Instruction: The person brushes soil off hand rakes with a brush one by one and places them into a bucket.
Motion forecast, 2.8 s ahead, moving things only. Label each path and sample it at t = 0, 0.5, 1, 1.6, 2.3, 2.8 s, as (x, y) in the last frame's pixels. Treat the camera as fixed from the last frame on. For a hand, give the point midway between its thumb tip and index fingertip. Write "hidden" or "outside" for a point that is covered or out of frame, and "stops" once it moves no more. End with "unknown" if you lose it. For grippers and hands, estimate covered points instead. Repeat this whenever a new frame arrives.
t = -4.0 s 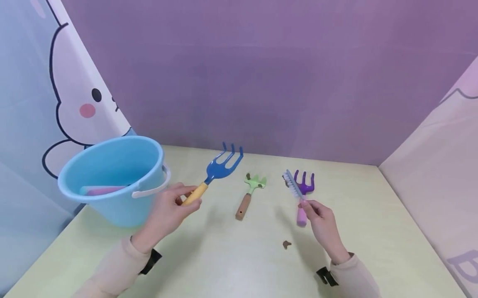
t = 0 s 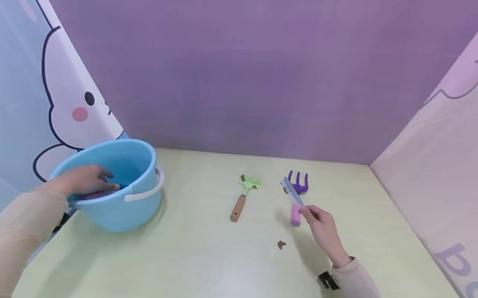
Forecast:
left hand: (115, 184) (118, 175) (155, 201) (214, 217) (241, 212) (239, 210)

